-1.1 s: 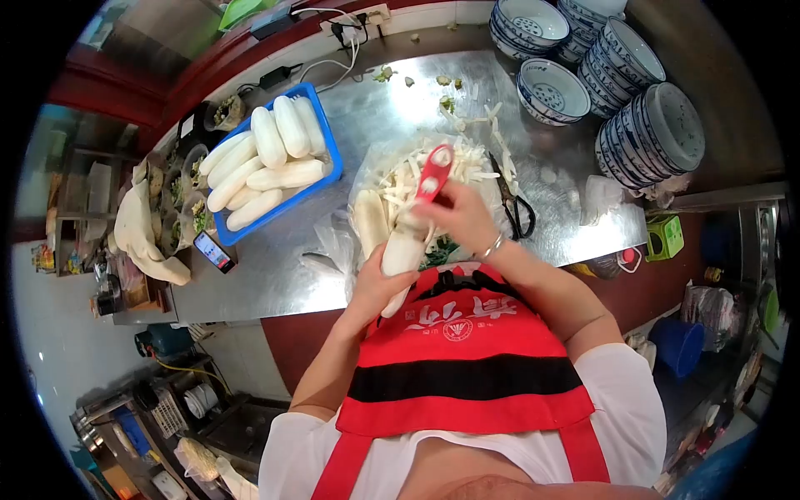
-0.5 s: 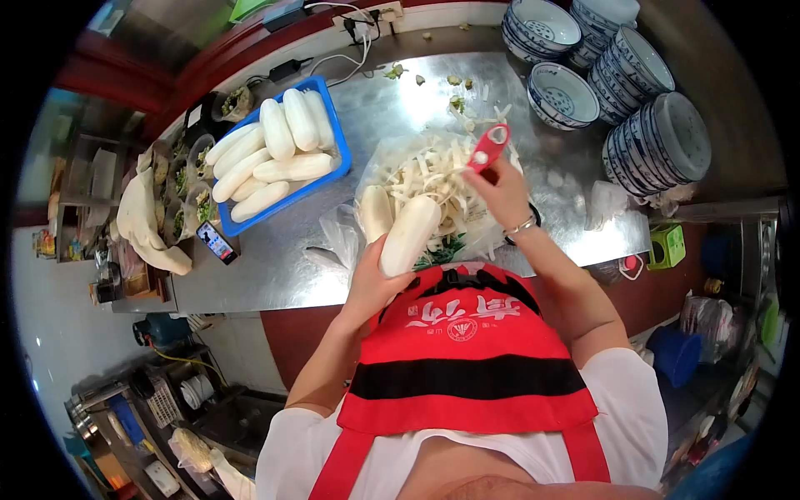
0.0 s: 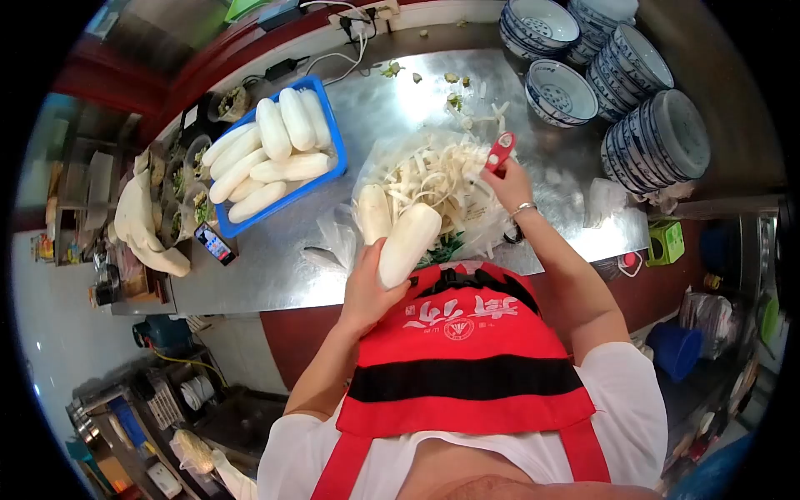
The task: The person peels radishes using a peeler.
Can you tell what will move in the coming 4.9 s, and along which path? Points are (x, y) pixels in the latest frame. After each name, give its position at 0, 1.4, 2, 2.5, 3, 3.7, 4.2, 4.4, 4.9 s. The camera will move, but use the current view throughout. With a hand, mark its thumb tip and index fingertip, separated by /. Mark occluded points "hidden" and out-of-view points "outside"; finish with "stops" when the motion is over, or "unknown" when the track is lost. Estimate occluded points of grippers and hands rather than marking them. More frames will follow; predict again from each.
long white radish: (408, 247) (408, 248) (412, 239) (402, 236) (401, 236) (401, 260) (403, 264) (400, 267) (386, 284)
red-handled peeler: (496, 160) (442, 189) (452, 180) (494, 165) (484, 177) (429, 180) (443, 178) (443, 184) (490, 166)
left hand: (407, 283)/(389, 242) (400, 275)/(391, 234) (393, 272)/(388, 233) (378, 267)/(375, 227) (370, 262)/(371, 228) (394, 249)/(410, 242) (394, 263)/(411, 257) (391, 266)/(408, 264) (368, 305)/(388, 282)
right hand: (482, 171)/(490, 166) (429, 205)/(432, 200) (436, 198)/(442, 188) (475, 179)/(482, 174) (470, 190)/(478, 184) (418, 207)/(419, 189) (434, 192)/(435, 187) (434, 195)/(433, 193) (478, 184)/(487, 176)

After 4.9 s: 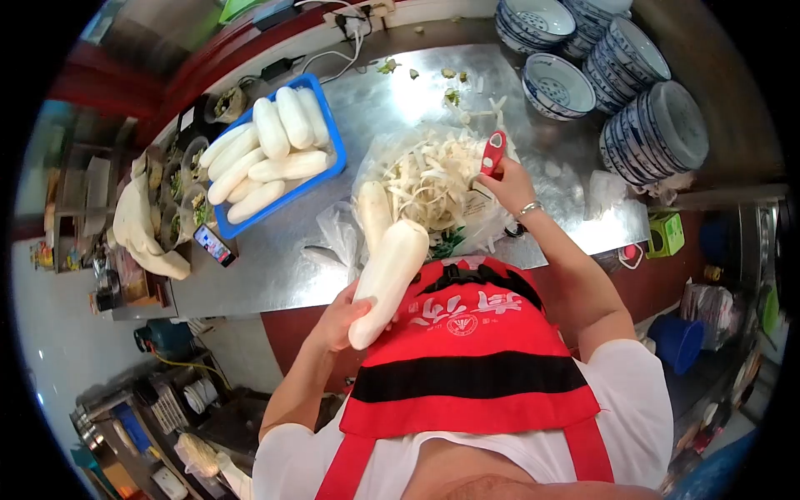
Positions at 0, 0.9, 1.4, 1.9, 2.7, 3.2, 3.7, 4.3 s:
long white radish: (389, 280) (393, 247) (399, 255) (381, 252) (400, 260) (398, 256) (400, 276) (403, 262)
red-handled peeler: (490, 160) (430, 159) (431, 184) (476, 160) (426, 161) (439, 160) (481, 132) (435, 155)
left hand: (371, 301)/(391, 279) (412, 276)/(391, 232) (410, 291)/(390, 249) (395, 291)/(376, 237) (398, 259)/(406, 247) (385, 244)/(411, 246) (383, 280)/(414, 274) (393, 258)/(419, 261)
right hand: (478, 178)/(487, 170) (423, 171)/(418, 165) (428, 184)/(421, 183) (461, 177)/(469, 172) (416, 179)/(415, 175) (429, 192)/(428, 169) (472, 144)/(482, 137) (427, 176)/(428, 167)

